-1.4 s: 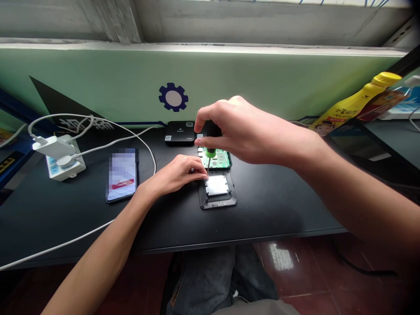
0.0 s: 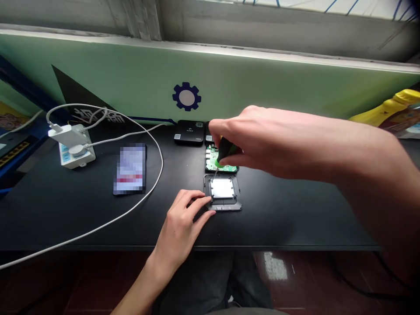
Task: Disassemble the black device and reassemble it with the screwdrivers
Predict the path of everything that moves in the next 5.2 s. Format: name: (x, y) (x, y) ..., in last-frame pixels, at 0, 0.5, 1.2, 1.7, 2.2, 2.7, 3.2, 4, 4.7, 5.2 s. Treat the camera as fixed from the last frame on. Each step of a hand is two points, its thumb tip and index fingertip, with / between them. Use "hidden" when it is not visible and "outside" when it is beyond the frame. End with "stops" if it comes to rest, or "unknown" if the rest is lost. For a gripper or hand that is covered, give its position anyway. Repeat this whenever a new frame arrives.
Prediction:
green and black screwdriver: (222, 155) (220, 153) (224, 155) (222, 153) (219, 159) (218, 160) (220, 154) (219, 153) (218, 149) (213, 146)
right hand: (228, 160)/(231, 153) (223, 154)/(226, 154) (224, 157)/(228, 155) (228, 147)/(232, 153) (223, 147)/(232, 153) (229, 146)/(235, 158) (226, 140)/(230, 151) (213, 145)/(223, 145) (215, 154)/(211, 144) (211, 148)/(211, 146)

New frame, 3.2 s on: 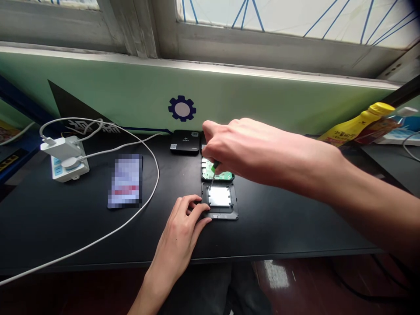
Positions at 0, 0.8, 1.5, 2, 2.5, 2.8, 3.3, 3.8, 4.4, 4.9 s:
green and black screwdriver: (216, 166) (214, 164) (213, 160) (208, 158) (210, 160) (215, 163) stops
right hand: (221, 153)/(225, 162) (209, 156)/(219, 156) (210, 165)/(206, 156) (206, 161)/(206, 158) (210, 159)/(214, 157) (207, 155)/(227, 154) (208, 162)/(226, 157) (211, 159)/(223, 154) (223, 161)/(224, 161) (213, 165)/(221, 159)

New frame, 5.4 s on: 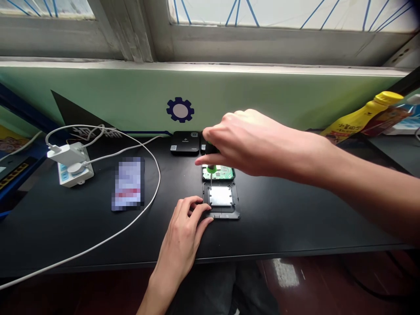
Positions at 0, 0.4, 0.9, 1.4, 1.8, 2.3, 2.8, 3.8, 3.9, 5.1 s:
green and black screwdriver: (211, 164) (215, 161) (214, 162) (214, 165) (216, 163) (218, 165) (282, 124) (255, 162) stops
left hand: (207, 217)/(211, 210) (207, 216)/(211, 210) (207, 217)/(212, 209) (208, 217)/(212, 210) (208, 217)/(212, 210) (208, 218)/(212, 210) (209, 218)/(211, 205) (206, 169)/(211, 159) (206, 171)/(212, 162) (212, 197)/(213, 189)
right hand: (199, 162)/(225, 153) (207, 168)/(217, 161) (211, 165)/(225, 158) (203, 161)/(224, 158) (219, 164)/(223, 159) (217, 169)/(226, 160) (295, 134)/(262, 148) (247, 166)/(245, 166) (247, 164)/(245, 165) (250, 164)/(249, 165)

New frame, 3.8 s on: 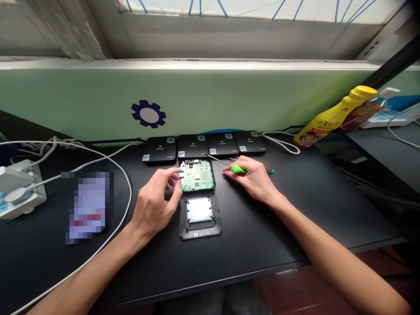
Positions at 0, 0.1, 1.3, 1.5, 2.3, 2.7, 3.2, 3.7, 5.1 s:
green and black screwdriver: (235, 168) (235, 169) (237, 169) (237, 168) (239, 170) (226, 196) (244, 169) (247, 182) (235, 182)
left hand: (179, 183)/(183, 171) (179, 185)/(185, 174) (188, 214)/(190, 203) (188, 205)/(190, 204) (187, 203)/(188, 203) (187, 202)/(188, 203) (188, 203)/(190, 203) (188, 203)/(189, 203) (196, 201)/(197, 201)
right hand: (227, 173)/(226, 173) (227, 172)/(226, 172) (230, 171)/(230, 171) (230, 170)/(230, 170) (227, 174)/(228, 174) (218, 205)/(214, 197) (247, 164)/(250, 168) (244, 172)/(254, 176) (235, 174)/(241, 177)

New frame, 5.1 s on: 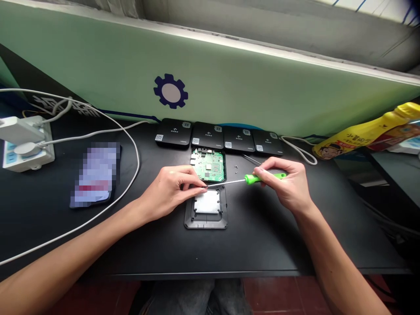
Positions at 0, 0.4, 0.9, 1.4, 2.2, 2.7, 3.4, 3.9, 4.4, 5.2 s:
green and black screwdriver: (249, 179) (245, 181) (243, 188) (228, 189) (198, 205) (200, 205) (194, 207) (194, 202) (193, 219) (198, 210)
left hand: (206, 191)/(207, 190) (204, 188)/(202, 190) (199, 182)/(195, 188) (205, 197)/(201, 198) (200, 216)/(198, 216) (199, 217)/(197, 212) (198, 217)/(196, 213) (197, 218)/(195, 215) (195, 215)/(193, 211) (193, 216)/(195, 213)
right hand: (252, 171)/(256, 175) (250, 174)/(254, 179) (257, 185)/(257, 191) (234, 181)/(247, 175) (188, 193)/(206, 193) (183, 191)/(211, 191) (194, 176)/(223, 200) (188, 197)/(213, 195) (188, 235)/(195, 212) (216, 206)/(202, 204)

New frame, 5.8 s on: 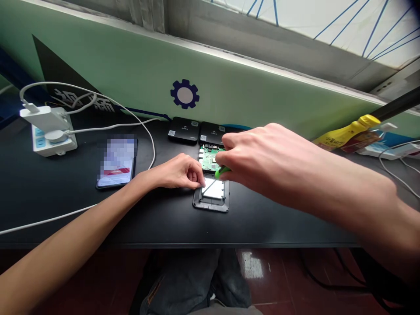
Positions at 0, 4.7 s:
left hand: (199, 187)/(204, 188) (206, 213)/(191, 186)

